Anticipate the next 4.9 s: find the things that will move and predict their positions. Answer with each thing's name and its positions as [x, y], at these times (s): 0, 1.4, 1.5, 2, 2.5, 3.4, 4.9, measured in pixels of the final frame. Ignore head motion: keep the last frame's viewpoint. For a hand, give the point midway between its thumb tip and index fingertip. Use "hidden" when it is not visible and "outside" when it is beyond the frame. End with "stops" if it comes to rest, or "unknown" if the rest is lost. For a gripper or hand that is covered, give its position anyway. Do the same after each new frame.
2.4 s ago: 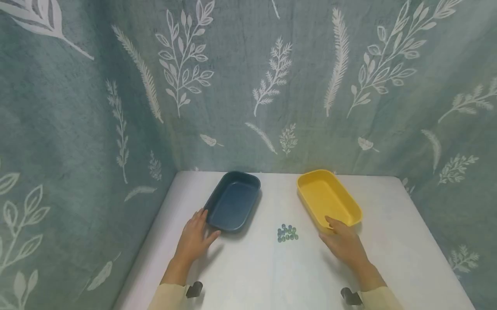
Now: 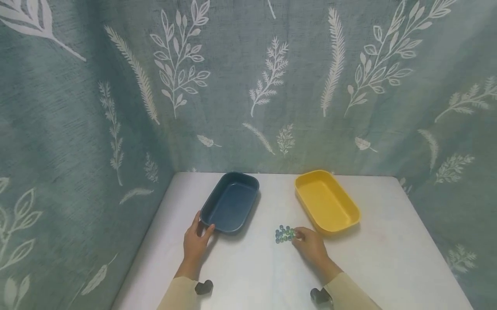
green glass marble: [294, 232] [284, 222] [281, 221] [270, 209] [256, 202] [251, 198] hidden
right hand: [287, 234] [274, 220] [273, 219] [263, 209] [250, 202] [246, 199] [262, 212]

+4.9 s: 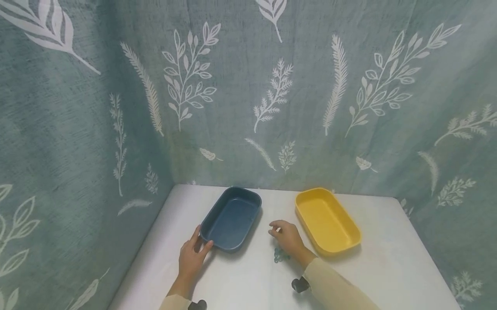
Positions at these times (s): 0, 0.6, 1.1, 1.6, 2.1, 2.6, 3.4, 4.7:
blue-green glass marble: hidden [291, 253] [291, 253] [292, 251] [293, 250] [291, 243] [274, 230] [257, 221]
right hand: [263, 227] [284, 244] [284, 249] [284, 249] [285, 247] [281, 241] [264, 230] [244, 219]

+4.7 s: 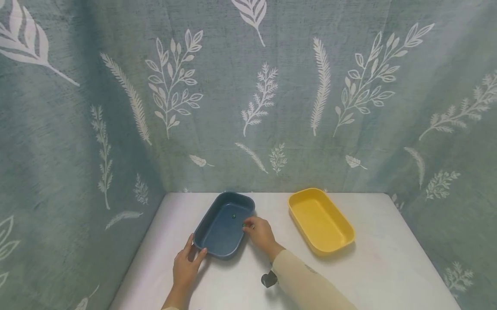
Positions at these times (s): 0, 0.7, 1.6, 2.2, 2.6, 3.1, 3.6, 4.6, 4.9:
blue-green glass marble: [244, 226] [238, 227] [241, 230] [211, 250] stops
right hand: [237, 224] [235, 226] [237, 226] [255, 237] [268, 246] [276, 253] [272, 257] [272, 255] [272, 251]

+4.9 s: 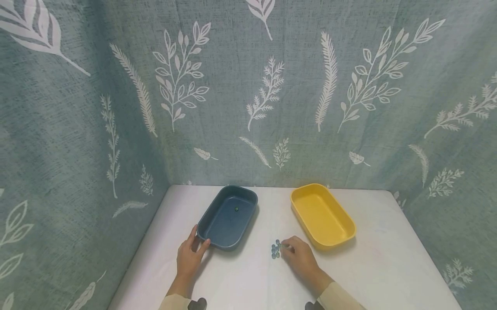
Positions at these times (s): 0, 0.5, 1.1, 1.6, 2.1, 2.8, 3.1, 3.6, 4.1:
green glass marble: [283, 246] [277, 239] [263, 232] [256, 227] [250, 222] [246, 220] [227, 226] stops
right hand: [274, 245] [269, 237] [256, 230] [248, 225] [242, 220] [239, 220] [239, 220] [249, 224] [271, 230]

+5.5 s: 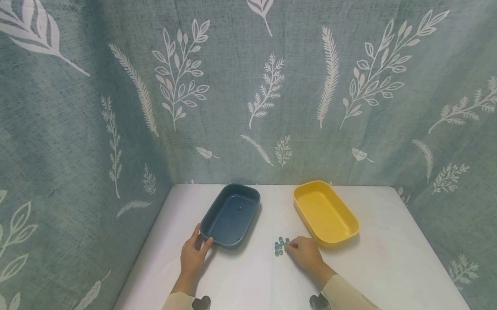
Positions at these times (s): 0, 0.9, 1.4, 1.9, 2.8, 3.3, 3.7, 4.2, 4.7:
green glass marble: [286, 246] [286, 244] [282, 238] [271, 235] [246, 236] [240, 237] [239, 238] [219, 222] [219, 222]
right hand: [280, 246] [279, 241] [274, 235] [262, 232] [238, 234] [233, 236] [232, 236] [232, 238] [239, 236]

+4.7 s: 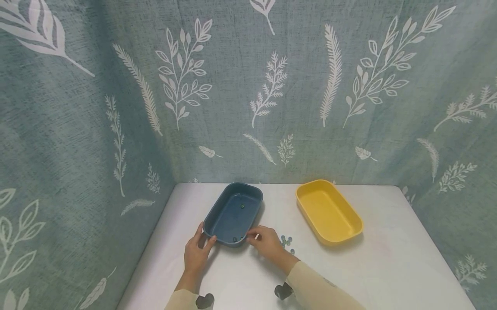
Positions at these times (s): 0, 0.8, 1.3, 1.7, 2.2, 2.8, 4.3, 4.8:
blue-green glass marble: [288, 243] [288, 243] [288, 243] [288, 242] [287, 240] [276, 235] [241, 237] [239, 237]
right hand: [241, 235] [278, 232] [281, 239] [280, 239] [279, 237] [269, 233] [235, 235] [233, 237]

